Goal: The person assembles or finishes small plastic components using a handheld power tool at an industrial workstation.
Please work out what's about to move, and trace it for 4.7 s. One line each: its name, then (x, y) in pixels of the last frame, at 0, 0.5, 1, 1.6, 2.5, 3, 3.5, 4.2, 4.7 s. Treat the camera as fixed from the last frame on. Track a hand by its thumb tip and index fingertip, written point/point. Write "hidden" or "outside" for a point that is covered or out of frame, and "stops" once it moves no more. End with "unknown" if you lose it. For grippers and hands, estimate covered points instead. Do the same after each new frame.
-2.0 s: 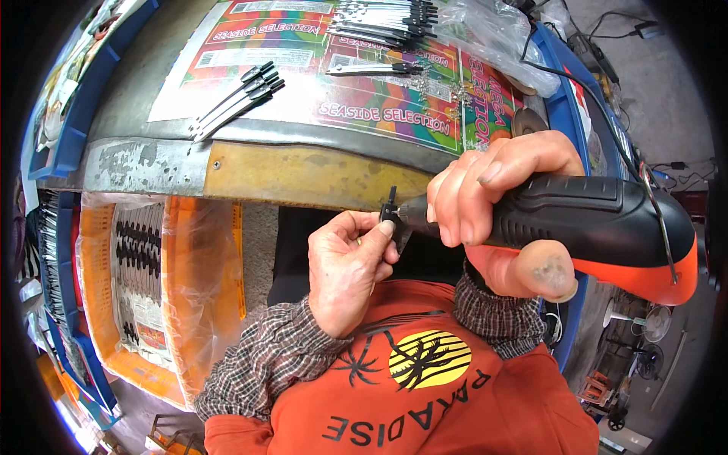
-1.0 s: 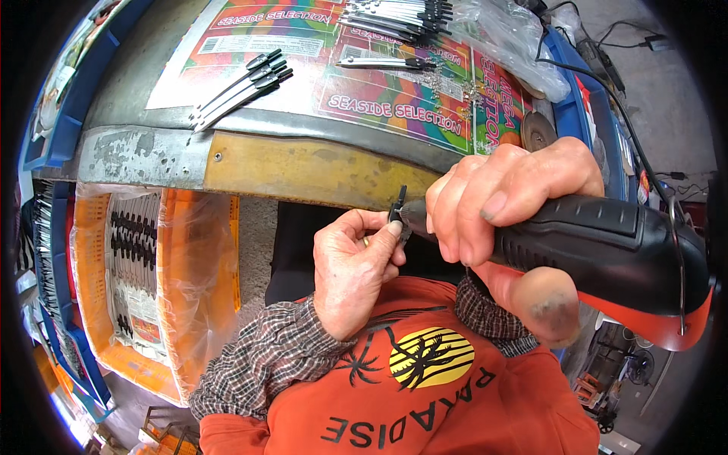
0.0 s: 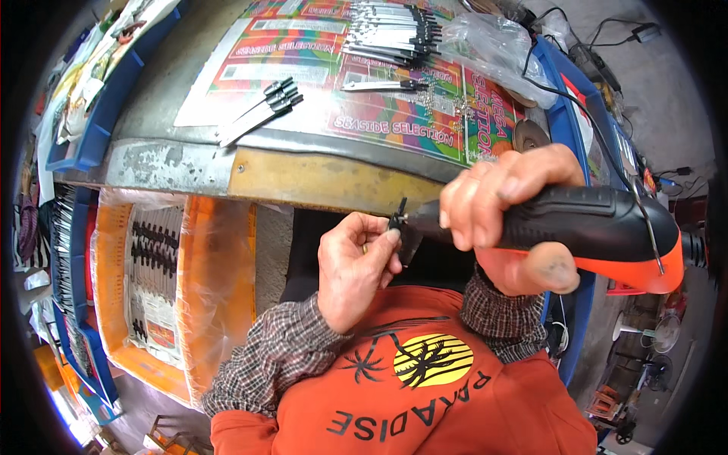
black and orange electric screwdriver: (563, 230) (600, 221) (606, 202) (601, 183) (566, 146) (572, 167) (576, 169) (584, 172) (585, 176)
metal blade with black plastic end: (403, 230) (282, 138) (256, 138) stops
metal blade with black plastic end: (387, 86) (387, 86) (387, 86) (404, 88) (401, 152) (415, 182) stops
left hand: (393, 231)/(391, 231) (279, 141)/(288, 126) (351, 97)/(356, 88) (394, 94)/(396, 82) (396, 160)/(403, 140) (395, 190)/(412, 174) (398, 187)/(411, 176) (393, 188)/(417, 168) (394, 189)/(414, 171)
right hand: (567, 307)/(513, 181) (591, 253)/(550, 176) (583, 215)/(554, 161) (591, 174)/(560, 143) (530, 123)/(541, 108) (613, 184)/(564, 129) (620, 193)/(565, 133) (622, 191)/(573, 134) (622, 194)/(576, 141)

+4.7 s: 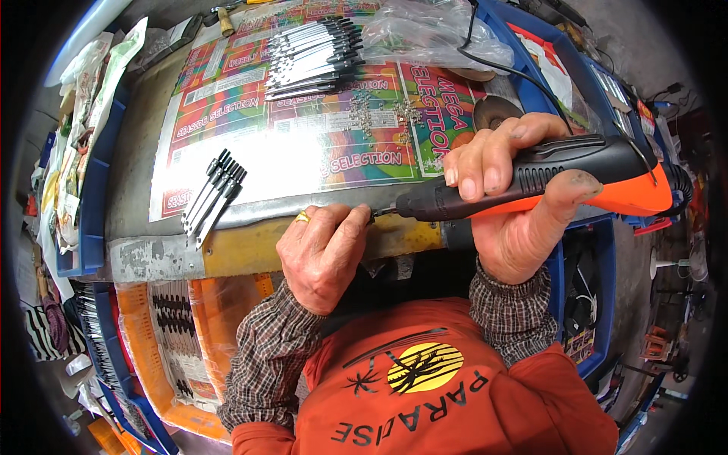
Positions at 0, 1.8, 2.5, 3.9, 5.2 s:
black and orange electric screwdriver: (540, 179) (534, 179) hidden (528, 240) (477, 281)
metal blade with black plastic end: (370, 217) (371, 220) (369, 220) (340, 267) (367, 261)
left hand: (352, 227)/(361, 207) (358, 222)/(365, 208) (356, 226)/(361, 212) (344, 276)/(344, 264) (364, 265)/(368, 265)

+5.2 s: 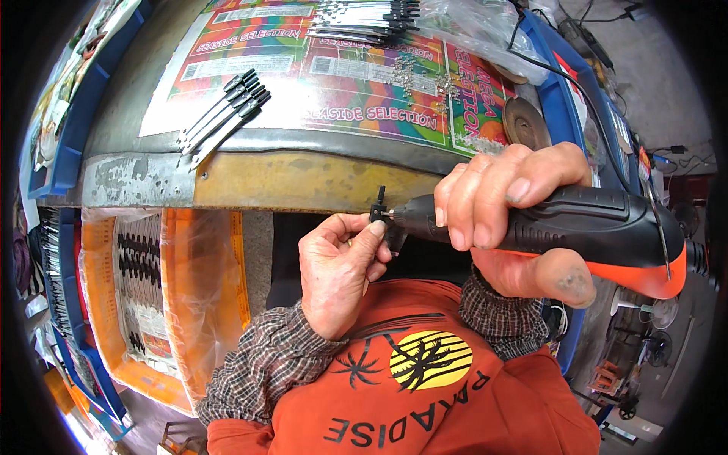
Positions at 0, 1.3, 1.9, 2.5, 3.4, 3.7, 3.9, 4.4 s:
black and orange electric screwdriver: (557, 230) (545, 225) (532, 229) (524, 229) (556, 244) (569, 229) (574, 222) (589, 213)
metal blade with black plastic end: (384, 220) (384, 219) (384, 217) (382, 218) (387, 219) (389, 228) (381, 227) (235, 126)
left hand: (378, 224)/(380, 226) (381, 222)/(382, 224) (383, 222)/(381, 223) (382, 222)/(383, 226) (382, 223)/(381, 224) (381, 233)/(384, 228) (369, 237)/(372, 224) (230, 129)/(226, 81)
right hand: (583, 321)/(526, 193) (563, 313)/(476, 154) (557, 329)/(491, 188) (480, 321)/(451, 172) (579, 343)/(516, 191) (592, 308)/(532, 174) (592, 287)/(528, 167) (572, 232)/(531, 160)

